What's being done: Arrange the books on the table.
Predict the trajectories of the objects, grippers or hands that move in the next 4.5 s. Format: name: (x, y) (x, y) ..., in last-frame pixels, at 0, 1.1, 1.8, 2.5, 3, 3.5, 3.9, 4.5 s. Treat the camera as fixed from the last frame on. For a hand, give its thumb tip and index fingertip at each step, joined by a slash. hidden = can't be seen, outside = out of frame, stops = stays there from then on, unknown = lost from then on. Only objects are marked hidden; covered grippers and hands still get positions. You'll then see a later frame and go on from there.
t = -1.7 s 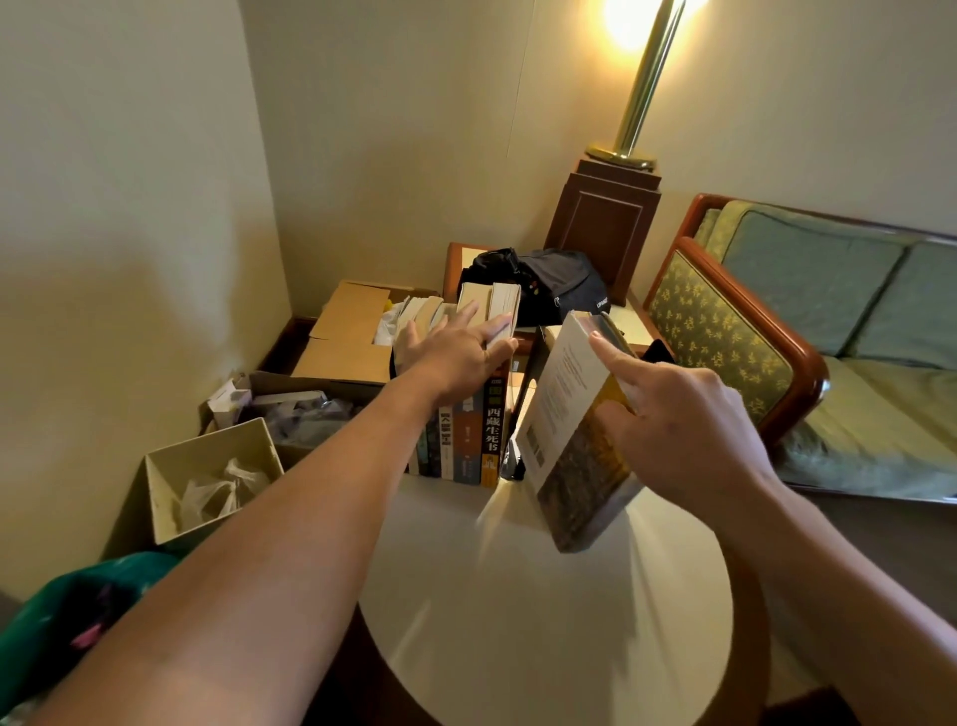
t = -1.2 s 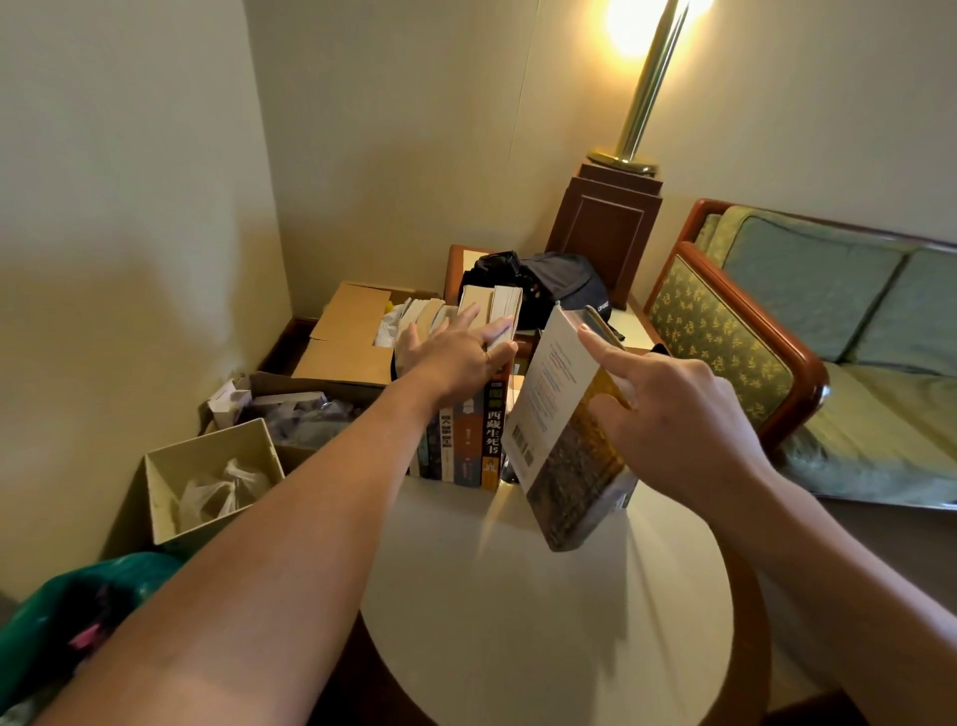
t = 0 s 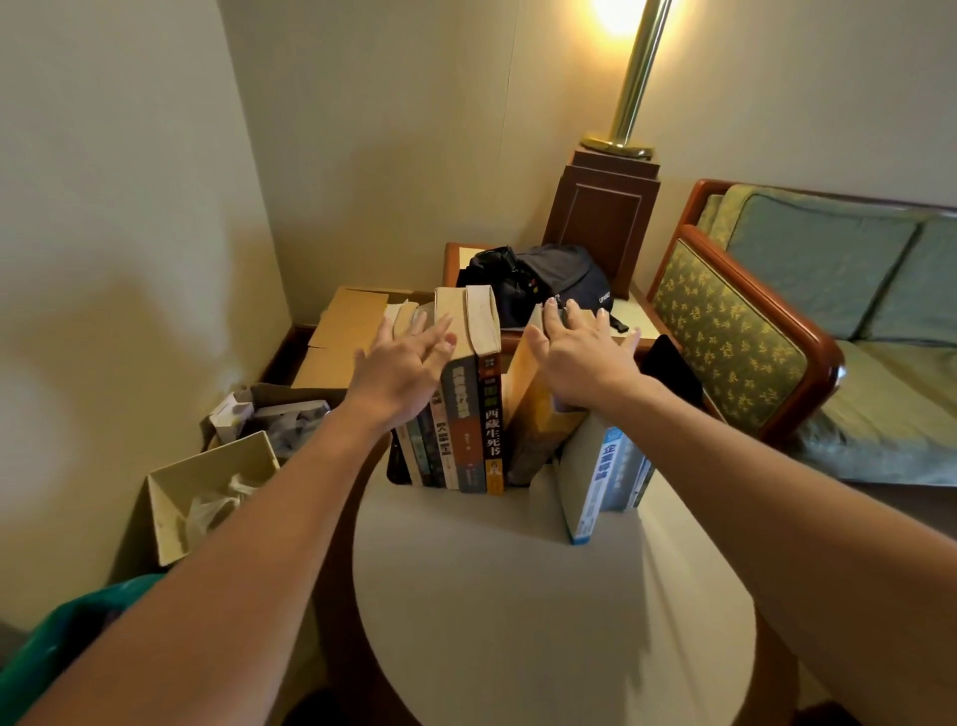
white book with blue-and-white spine: (591, 472) (591, 472) (591, 472) (575, 442) (565, 417) (565, 410) (563, 407) (567, 399)
slim yellow book: hidden hidden (595, 468) (585, 426) (574, 411) (575, 404) (574, 404) (577, 393)
thick book with gray-blue spine: (622, 472) (622, 472) (622, 472) (615, 431) (591, 410) (591, 409) (590, 410) (604, 399)
thin pale blue book: (641, 479) (641, 479) (640, 449) (638, 425) (611, 412) (611, 426) (610, 420) (626, 399)
thin dark book: hidden hidden hidden (648, 449) (632, 444) (617, 439) (614, 440) hidden
left hand: (449, 335)/(448, 311) (501, 337)/(496, 315) (508, 331)/(510, 312) (581, 320)/(576, 300) (587, 319)/(574, 294) (591, 321)/(576, 293) (591, 322)/(576, 294) (595, 302)/(588, 293)
right hand: (542, 339)/(549, 298) (531, 366)/(531, 320) (517, 359)/(513, 328) (574, 512)/(665, 440) (542, 478)/(617, 402) (573, 470)/(624, 424) (545, 474)/(615, 419) (576, 421)/(628, 421)

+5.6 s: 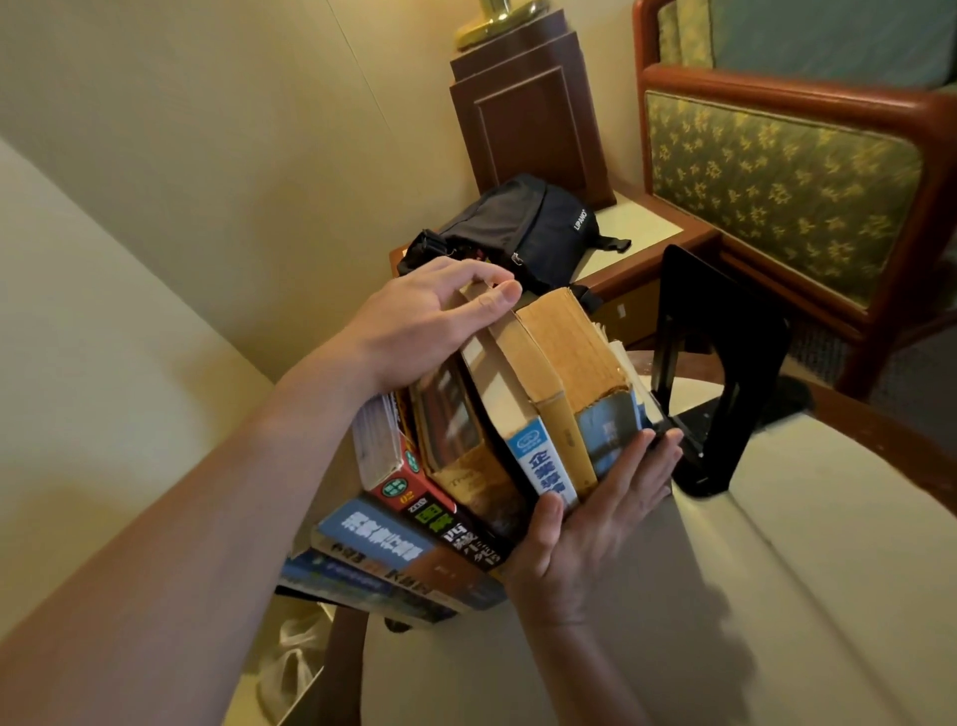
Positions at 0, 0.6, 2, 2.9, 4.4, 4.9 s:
white book with blue-and-white spine: (532, 452) (532, 446) (520, 437) (582, 450) stops
slim yellow book: (559, 424) (560, 422) (544, 416) (640, 437) stops
thick book with gray-blue spine: (601, 407) (603, 406) (594, 407) (660, 458) stops
thin pale blue book: (636, 392) (640, 392) (627, 373) hidden hidden hidden
left hand: (517, 276)/(522, 276) (527, 284)/(525, 262) (571, 292)/(592, 294) (364, 520)/(273, 558) (377, 518)/(297, 550) (393, 506)/(309, 529)
right hand: (566, 471)/(644, 428) (561, 467)/(645, 428) (576, 444)/(645, 393) (282, 406)/(305, 337) (272, 455)/(279, 376) (247, 487)/(259, 410)

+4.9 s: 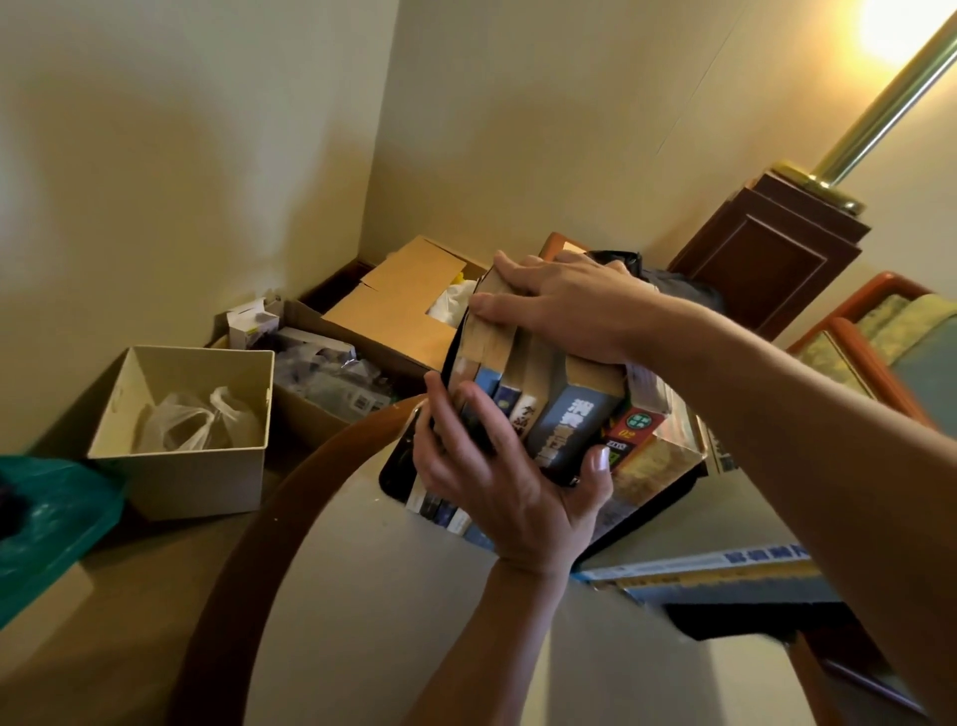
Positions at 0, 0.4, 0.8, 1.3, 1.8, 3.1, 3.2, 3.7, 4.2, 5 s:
white book with blue-and-white spine: (710, 551) (710, 551) (710, 551) (774, 521) (740, 498) (699, 487) (646, 471) (638, 478) (638, 473) hidden
slim yellow book: (718, 576) (718, 576) (718, 576) (789, 550) (764, 514) (704, 468) (656, 468) (642, 479) (644, 476) hidden
thick book with gray-blue spine: (733, 593) (733, 593) (733, 593) (801, 586) (787, 543) (758, 499) (690, 485) (685, 503) (712, 513) hidden
left hand: (582, 424)/(470, 369) (607, 432)/(495, 318) (890, 385)/(838, 293) (754, 366)/(716, 325) (736, 357)/(722, 324) (854, 386)/(797, 325) (802, 400)/(762, 342) (714, 385)/(691, 378) (708, 373)/(702, 345) unknown
right hand: (472, 297)/(494, 251) (551, 319)/(544, 276) (849, 640)/(942, 582) (735, 550)/(897, 601) (690, 519)/(881, 562) (735, 514)/(816, 438) (733, 517)/(854, 479) (637, 534)/(773, 543) (705, 541)/(810, 548) unknown

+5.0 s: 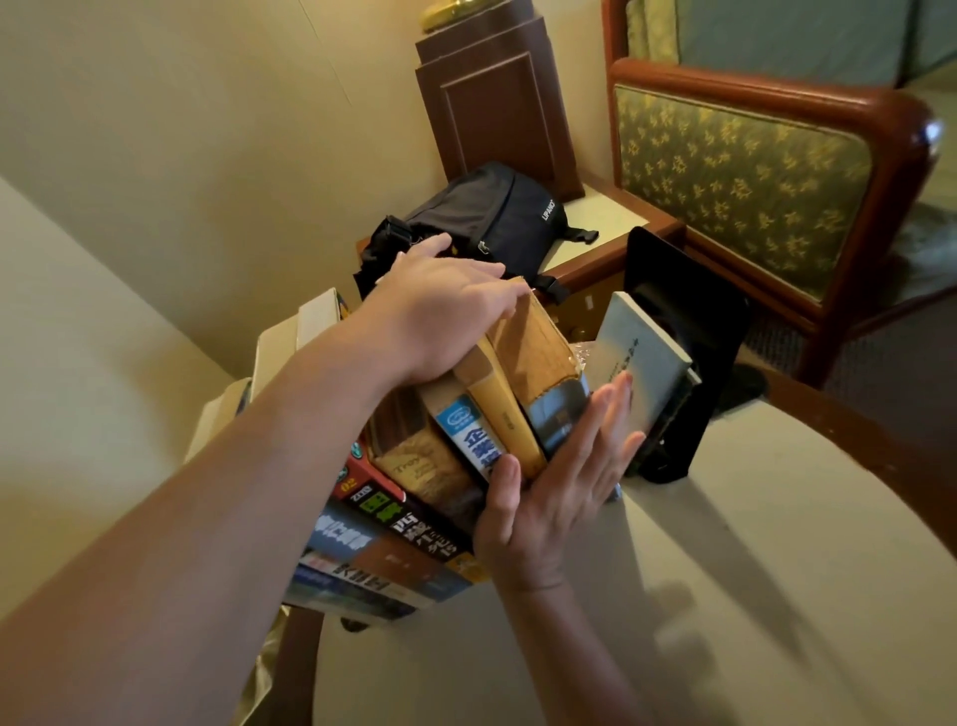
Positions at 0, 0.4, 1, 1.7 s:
thin pale blue book: (639, 356) (639, 356) (639, 374) (607, 407)
thin dark book: (673, 404) (673, 404) (676, 414) (635, 430)

